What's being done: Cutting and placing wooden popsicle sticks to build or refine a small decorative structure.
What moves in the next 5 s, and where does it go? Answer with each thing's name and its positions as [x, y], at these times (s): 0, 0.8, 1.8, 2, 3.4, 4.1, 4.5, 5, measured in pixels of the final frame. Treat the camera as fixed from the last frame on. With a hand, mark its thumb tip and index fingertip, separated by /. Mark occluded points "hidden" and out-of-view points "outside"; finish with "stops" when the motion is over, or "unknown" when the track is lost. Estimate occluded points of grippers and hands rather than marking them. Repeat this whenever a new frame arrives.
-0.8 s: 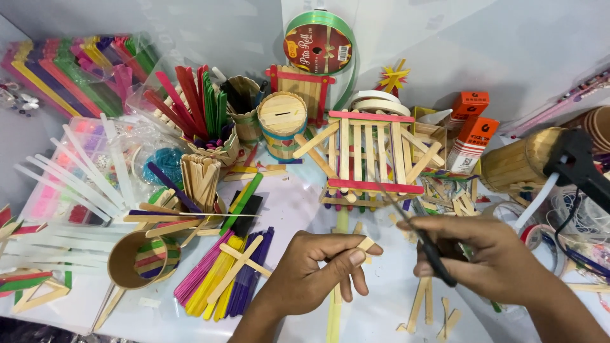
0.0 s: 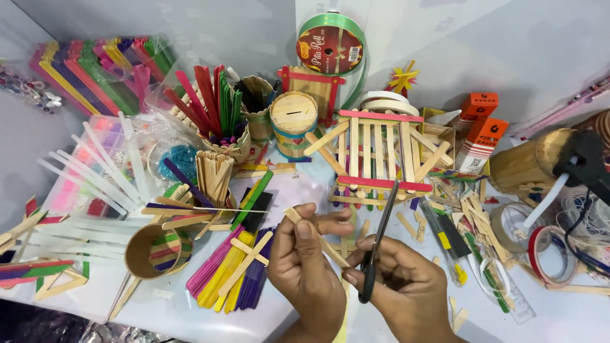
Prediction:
black-handled scissors: [376, 248] [376, 256] [401, 268] [401, 267] [400, 267] [397, 254] [398, 239] [411, 245]
plain wooden popsicle stick: [319, 240] hidden [370, 248] [372, 248] [369, 247] [351, 240] [331, 196] [375, 201]
left hand: [301, 226]/[315, 208] [380, 270]/[386, 255] [365, 251]/[373, 260] [367, 254]/[379, 257] [366, 250]/[372, 272] [346, 246]/[354, 254] [331, 204]/[334, 185] [376, 208]/[361, 176]
right hand: [347, 274]/[357, 248] [396, 266]/[369, 260] [405, 305]/[376, 273] [407, 305]/[378, 273] [402, 304]/[380, 262] [400, 292]/[384, 255] [416, 258]/[402, 234] [365, 275]/[407, 205]

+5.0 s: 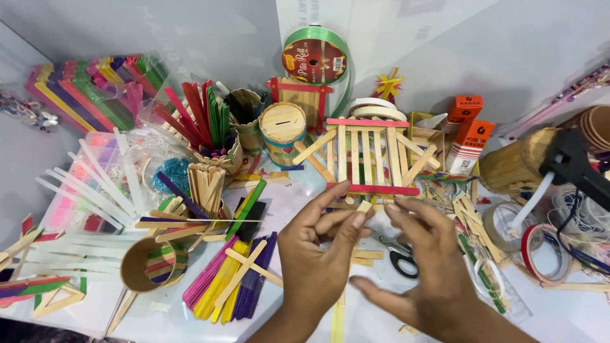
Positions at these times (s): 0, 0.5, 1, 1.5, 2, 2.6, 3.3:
plain wooden popsicle stick: [362, 209] [360, 233] [359, 255] [362, 253] [361, 260] [411, 162] [397, 156]
plain wooden popsicle stick: hidden hidden hidden hidden hidden [344, 254] [335, 241]
left hand: [362, 215]/[348, 185] [365, 215]/[354, 185] [358, 225]/[359, 197] [358, 237]/[360, 216] [356, 241]/[360, 222] [345, 237]/[341, 211] [336, 223]/[330, 197]
right hand: [357, 282]/[393, 211] [335, 284]/[371, 208] [356, 312]/[383, 204] [362, 307]/[375, 208] [362, 314]/[371, 212] [418, 213]/[416, 105] [407, 197]/[391, 108]

